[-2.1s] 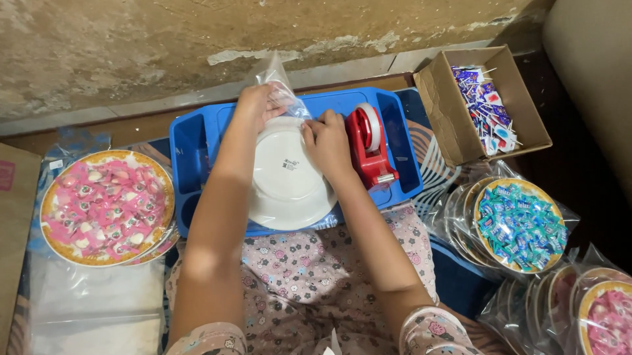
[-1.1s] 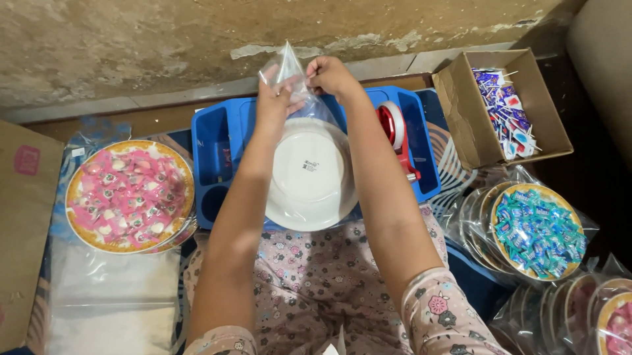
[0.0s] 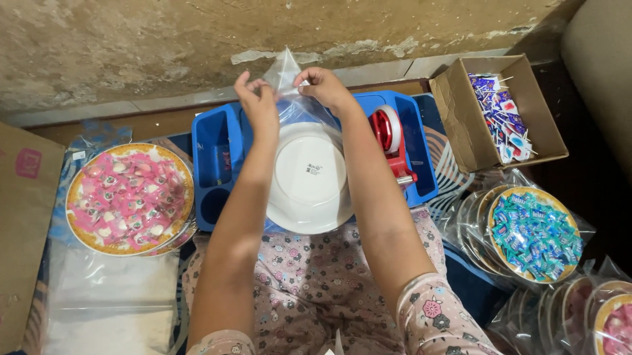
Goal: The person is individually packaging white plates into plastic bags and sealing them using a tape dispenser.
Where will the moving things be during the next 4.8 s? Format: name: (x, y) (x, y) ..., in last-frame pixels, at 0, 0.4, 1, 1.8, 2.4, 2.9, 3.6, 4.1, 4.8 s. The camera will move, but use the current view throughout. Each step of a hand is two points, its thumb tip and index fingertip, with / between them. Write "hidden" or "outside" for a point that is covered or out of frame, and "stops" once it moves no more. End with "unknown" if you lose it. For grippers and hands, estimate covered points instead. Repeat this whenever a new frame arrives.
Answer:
left hand: (266, 86)/(247, 72) (266, 97)/(262, 87) (278, 111)/(289, 103) (282, 105)/(266, 78) (282, 112)/(285, 95) (288, 95)/(289, 96) (291, 98)/(290, 91) (290, 94)/(290, 88) (279, 99)/(288, 97)
right hand: (302, 93)/(296, 85) (303, 89)/(297, 82) (293, 92)/(296, 85) (306, 91)/(298, 84) (305, 82)/(296, 82) (300, 83)/(296, 81) (305, 75)/(302, 72) (313, 89)/(307, 78) (314, 83)/(306, 81)

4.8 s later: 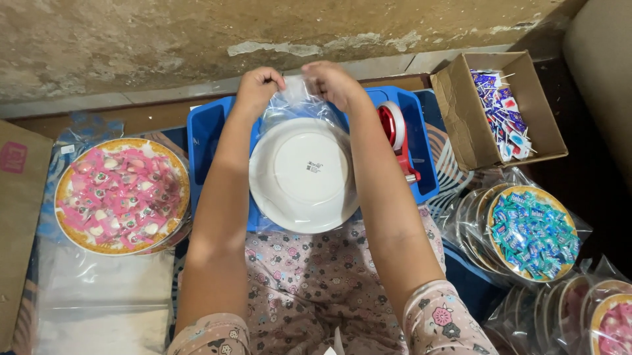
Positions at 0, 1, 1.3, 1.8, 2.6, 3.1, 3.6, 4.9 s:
left hand: (274, 89)/(283, 87) (286, 89)/(284, 77) (283, 94)/(284, 83) (280, 96)/(290, 95) (292, 102)/(290, 95) (284, 102)/(288, 93) (279, 105)/(286, 96) (284, 109)/(281, 105)
right hand: (310, 73)/(302, 71) (306, 86)/(305, 80) (308, 89)/(305, 81) (310, 76)/(305, 80) (306, 97)/(306, 91) (311, 97)/(310, 93) (317, 97)/(311, 93) (307, 106)/(306, 97)

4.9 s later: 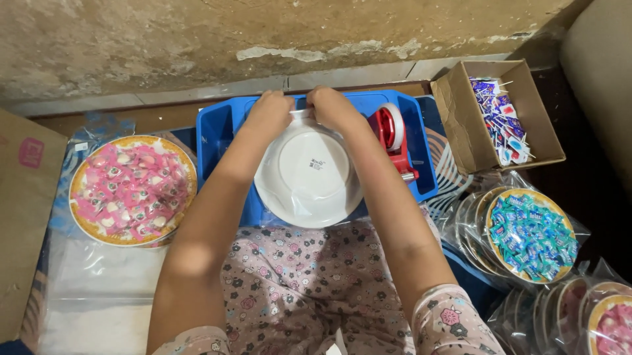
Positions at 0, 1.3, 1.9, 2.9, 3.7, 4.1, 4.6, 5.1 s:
white plate in clear plastic bag: (309, 170) (313, 164) (322, 182) (333, 206) (332, 220) (330, 214) (338, 205) (337, 205)
left hand: (287, 115)/(285, 112) (297, 103)/(295, 100) (310, 133)/(316, 108) (342, 171)/(343, 160) (348, 179)/(350, 171) (358, 166)/(335, 157) (357, 169)/(337, 162) (356, 166)/(337, 163)
right hand: (310, 112)/(308, 104) (335, 104)/(330, 97) (335, 130)/(334, 125) (362, 168)/(373, 152) (366, 188)/(365, 185) (365, 202)/(364, 178) (418, 199)/(418, 180) (397, 165)/(396, 168)

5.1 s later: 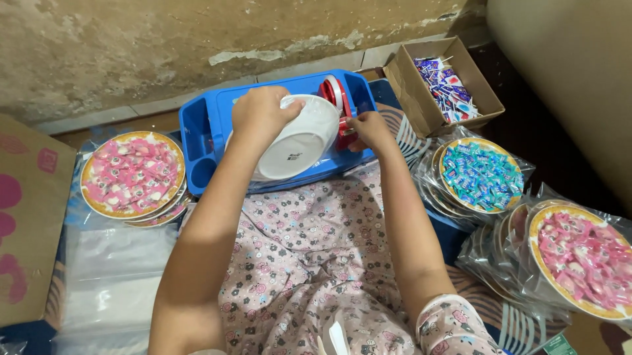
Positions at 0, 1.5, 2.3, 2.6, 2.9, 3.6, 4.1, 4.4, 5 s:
left hand: (299, 103)/(288, 107) (298, 104)/(287, 108) (297, 102)/(283, 111) (295, 100)/(282, 113) (297, 104)/(284, 104) (284, 101)/(290, 92) stops
right hand: (348, 119)/(351, 126) (358, 143)/(367, 149) (308, 88)/(310, 102) (301, 90)/(309, 107) (299, 95)/(310, 107) (300, 102)/(307, 106) (300, 102)/(317, 100) (301, 104)/(315, 107) (320, 103)/(333, 103)

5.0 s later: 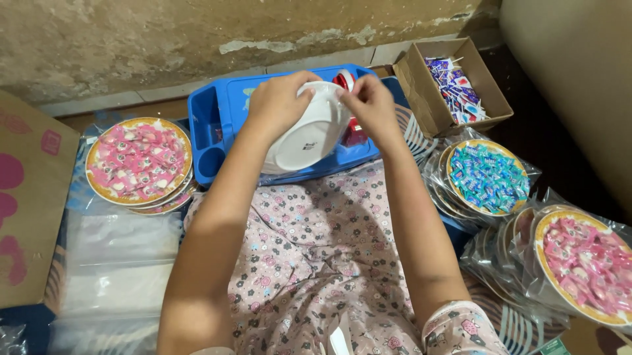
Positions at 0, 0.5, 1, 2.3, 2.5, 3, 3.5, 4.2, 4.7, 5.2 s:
white plate in clear plastic bag: (303, 129) (303, 119) (311, 119) (313, 121) (314, 120) (310, 123) (307, 119) (291, 117) (293, 117) (298, 118)
left hand: (309, 93)/(317, 82) (278, 91)/(278, 69) (283, 112)/(291, 79) (295, 92)/(297, 96) (299, 101)/(302, 95) (298, 105)/(291, 93) (285, 101)/(279, 101) (268, 100)/(261, 98) (267, 98)/(261, 98) (273, 101)/(267, 101)
right hand: (340, 95)/(352, 96) (334, 91)/(332, 80) (305, 98)/(294, 74) (307, 92)/(298, 89) (313, 93)/(305, 91) (309, 99)/(302, 100) (384, 55)/(381, 45) (362, 111)/(365, 116) (364, 132)/(365, 139) (359, 131)/(361, 141)

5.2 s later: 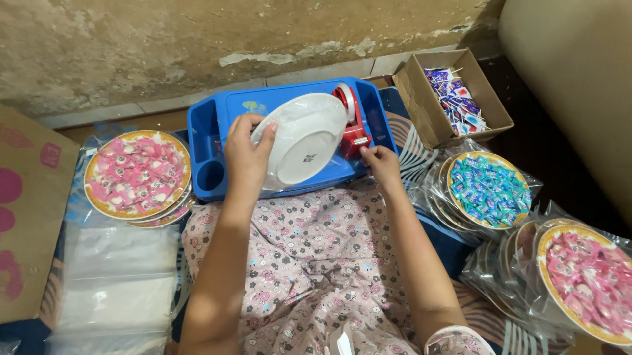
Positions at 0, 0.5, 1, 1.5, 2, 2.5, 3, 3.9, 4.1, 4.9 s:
white plate in clear plastic bag: (299, 141) (306, 142) (309, 149) (313, 150) (308, 145) (296, 144) (298, 143) (291, 137) (290, 137) (289, 141)
left hand: (273, 125)/(267, 125) (283, 129)/(277, 130) (289, 147)/(287, 141) (296, 143)/(285, 130) (287, 137)/(285, 132) (282, 141)/(275, 134) (285, 140)/(278, 133) (267, 135)/(260, 129) (267, 131)/(259, 125) (230, 148)/(233, 122)
right hand: (361, 148)/(363, 158) (349, 133)/(348, 146) (294, 133)/(296, 147) (295, 134)/(304, 150) (293, 137)/(300, 141) (290, 134)/(302, 134) (289, 136)/(302, 140) (308, 129)/(316, 135) (293, 103)/(286, 90) (351, 112)/(341, 113)

